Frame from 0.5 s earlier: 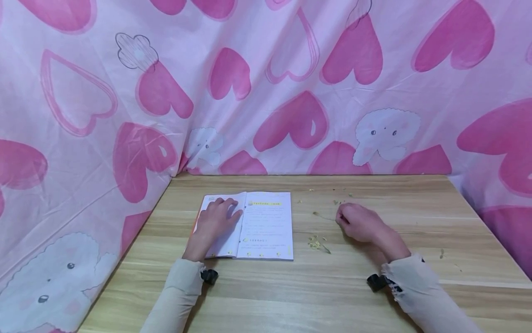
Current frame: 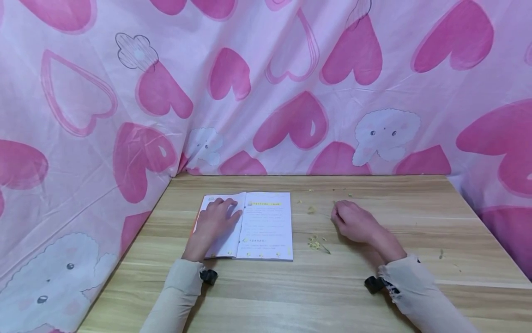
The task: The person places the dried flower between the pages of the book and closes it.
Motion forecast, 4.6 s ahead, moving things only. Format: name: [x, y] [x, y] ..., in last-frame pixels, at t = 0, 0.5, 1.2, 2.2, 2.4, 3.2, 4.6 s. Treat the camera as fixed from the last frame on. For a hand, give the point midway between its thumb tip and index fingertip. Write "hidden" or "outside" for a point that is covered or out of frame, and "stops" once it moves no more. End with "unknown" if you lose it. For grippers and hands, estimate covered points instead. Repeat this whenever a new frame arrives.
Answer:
single-stem dried yellow flower: [318, 213] [307, 208] [275, 210] [264, 216] stops
left hand: [238, 209] [239, 209] [239, 208] [238, 208] [238, 209] [271, 225] [286, 231]
right hand: [337, 218] [319, 221] [287, 222] [283, 211] [286, 205] [286, 207] [293, 199]

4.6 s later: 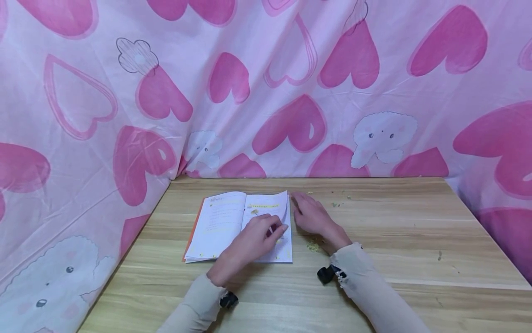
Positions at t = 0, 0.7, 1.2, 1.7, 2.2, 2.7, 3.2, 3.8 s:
left hand: [285, 232] [263, 212] [233, 198] [217, 203] [211, 213] [229, 213] [244, 214] [242, 214]

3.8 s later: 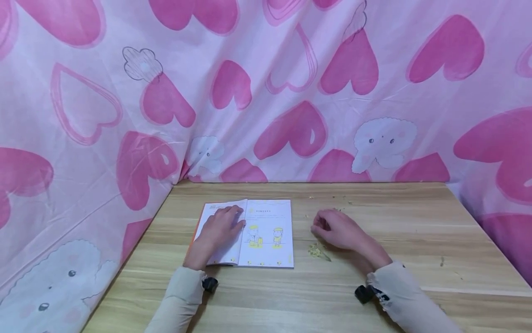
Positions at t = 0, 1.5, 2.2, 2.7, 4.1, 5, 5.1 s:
branched dried flower sprig: [318, 252] [314, 233] [314, 236] [313, 233] [267, 225] stops
left hand: [243, 218] [243, 217] [243, 218] [243, 217] [227, 214] stops
right hand: [316, 231] [330, 241] [330, 236] [329, 238] [283, 228] stops

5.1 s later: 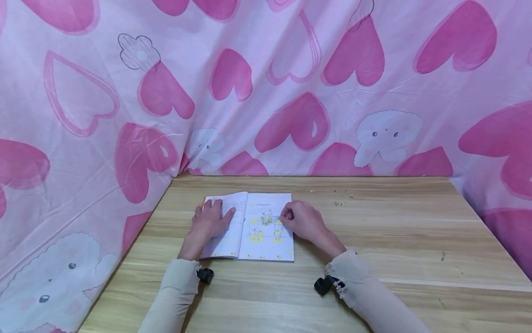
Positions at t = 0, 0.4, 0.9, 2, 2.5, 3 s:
orange-covered book: [244, 226] [244, 226] [244, 226] [248, 223] [253, 222] [263, 224]
left hand: [226, 207] [225, 207] [215, 205] [224, 193] [233, 187] [258, 194]
right hand: [282, 221] [281, 219] [287, 209] [288, 208] unknown

